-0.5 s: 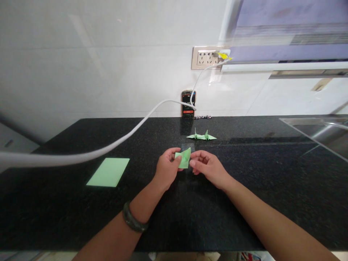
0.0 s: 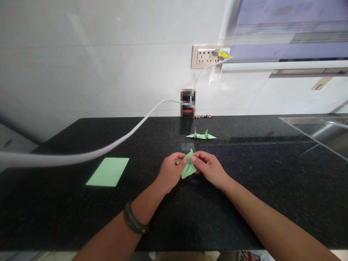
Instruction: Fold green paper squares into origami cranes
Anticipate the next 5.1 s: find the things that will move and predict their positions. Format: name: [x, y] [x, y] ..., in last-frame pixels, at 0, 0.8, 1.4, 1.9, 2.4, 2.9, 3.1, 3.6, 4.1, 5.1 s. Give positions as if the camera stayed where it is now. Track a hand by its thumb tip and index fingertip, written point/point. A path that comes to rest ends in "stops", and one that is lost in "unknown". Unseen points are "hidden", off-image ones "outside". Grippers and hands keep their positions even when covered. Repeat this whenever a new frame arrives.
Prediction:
left hand: [189, 159]/[189, 159] [188, 161]/[191, 163] [190, 162]/[191, 165] [191, 163]/[192, 164] [187, 158]/[188, 161] [187, 158]/[188, 161] [188, 159]/[189, 162] [188, 158]/[188, 162] [189, 160]/[189, 164] [192, 163]/[192, 167]
right hand: [191, 159]/[190, 161] [196, 156]/[192, 156] [191, 159]/[192, 159] [192, 158]/[192, 161] [199, 151]/[192, 157] [192, 158]/[187, 161] [192, 158]/[187, 159] [191, 159]/[187, 160] [191, 160]/[191, 160] [193, 158]/[191, 160]

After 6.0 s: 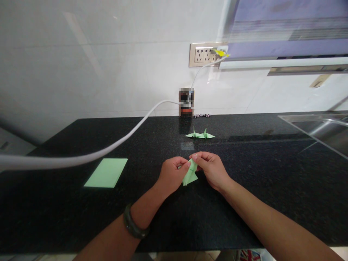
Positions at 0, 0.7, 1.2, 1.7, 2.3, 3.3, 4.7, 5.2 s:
partly folded green origami paper: [191, 172] [186, 163] [185, 165] [186, 165] [188, 164] [188, 169] stops
left hand: [191, 163]/[191, 168] [184, 158]/[184, 160] [187, 160]/[186, 161] [187, 160]/[188, 161] [188, 160]/[191, 158] [191, 163]/[191, 167] [191, 163]/[193, 170] [190, 160]/[192, 171]

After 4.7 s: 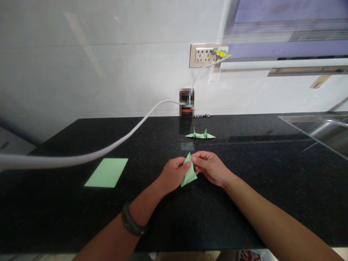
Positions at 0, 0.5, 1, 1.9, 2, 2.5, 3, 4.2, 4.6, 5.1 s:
partly folded green origami paper: [189, 171] [189, 172] [189, 170] [188, 176] [187, 176] [187, 175] [187, 175] [188, 176] stops
left hand: [191, 163]/[193, 170] [190, 160]/[193, 171] [189, 161]/[191, 166] [187, 160]/[188, 163] [187, 160]/[187, 164] [187, 160]/[189, 163] [188, 160]/[189, 163] [191, 166]/[186, 153] stops

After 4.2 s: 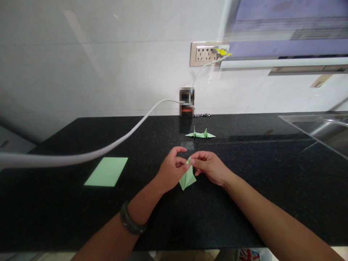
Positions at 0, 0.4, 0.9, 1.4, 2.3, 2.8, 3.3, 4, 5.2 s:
partly folded green origami paper: [188, 175] [188, 177] [187, 178] [188, 180] [187, 178] [180, 151] [184, 156] [188, 164] [188, 165]
left hand: [191, 166]/[186, 152] [193, 166]/[187, 153] [193, 166]/[187, 153] [194, 170]/[189, 155] [192, 170]/[187, 154] [185, 155]/[185, 151] [187, 156]/[187, 157] [191, 162]/[192, 164] [187, 157]/[190, 159]
right hand: [191, 162]/[189, 161] [190, 163]/[190, 163] [190, 162]/[192, 163] [194, 153]/[198, 160] [189, 163]/[191, 164] [191, 158]/[191, 159] [192, 157]/[195, 154] [193, 156]/[191, 158] [192, 157]/[192, 161]

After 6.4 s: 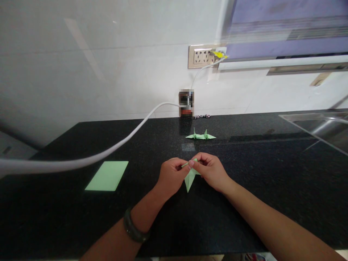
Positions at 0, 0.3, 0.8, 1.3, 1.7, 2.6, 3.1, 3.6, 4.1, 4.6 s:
partly folded green origami paper: [190, 173] [192, 172] [188, 169] [189, 170] [189, 171] [190, 170] [189, 171] [192, 173] [195, 162] [193, 165]
left hand: [192, 165]/[191, 168] [191, 165]/[191, 168] [188, 160]/[189, 164] [190, 163]/[190, 164] [191, 163]/[190, 165] [192, 164]/[191, 165] [193, 167]/[192, 167] [194, 170]/[194, 171] [195, 171]/[189, 159] [195, 166]/[193, 176]
right hand: [191, 163]/[192, 165] [197, 155]/[194, 167] [193, 159]/[190, 162] [192, 160]/[191, 163] [192, 161]/[191, 163] [193, 159]/[193, 163] [191, 163]/[191, 164] [197, 154]/[194, 164] [198, 154]/[201, 159] [195, 158]/[199, 162]

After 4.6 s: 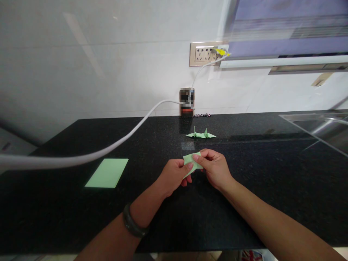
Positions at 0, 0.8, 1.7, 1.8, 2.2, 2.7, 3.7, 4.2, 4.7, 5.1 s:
partly folded green origami paper: [192, 162] [192, 162] [192, 160] [190, 160] [187, 159] [186, 156] [186, 158] [184, 156] [189, 154] [188, 158]
left hand: [195, 163]/[193, 174] [194, 163]/[190, 168] [193, 163]/[188, 168] [190, 160]/[186, 161] [185, 154]/[190, 160] [186, 156]/[188, 158] [191, 162]/[191, 159] [188, 161]/[189, 156] [190, 161]/[192, 162] [189, 159]/[191, 157]
right hand: [195, 156]/[198, 160] [193, 157]/[194, 159] [199, 150]/[195, 158] [195, 156]/[193, 158] [197, 163]/[186, 162] [192, 158]/[195, 159] [195, 161]/[194, 146] [194, 163]/[190, 152] [194, 160]/[189, 158] [194, 165]/[186, 160]

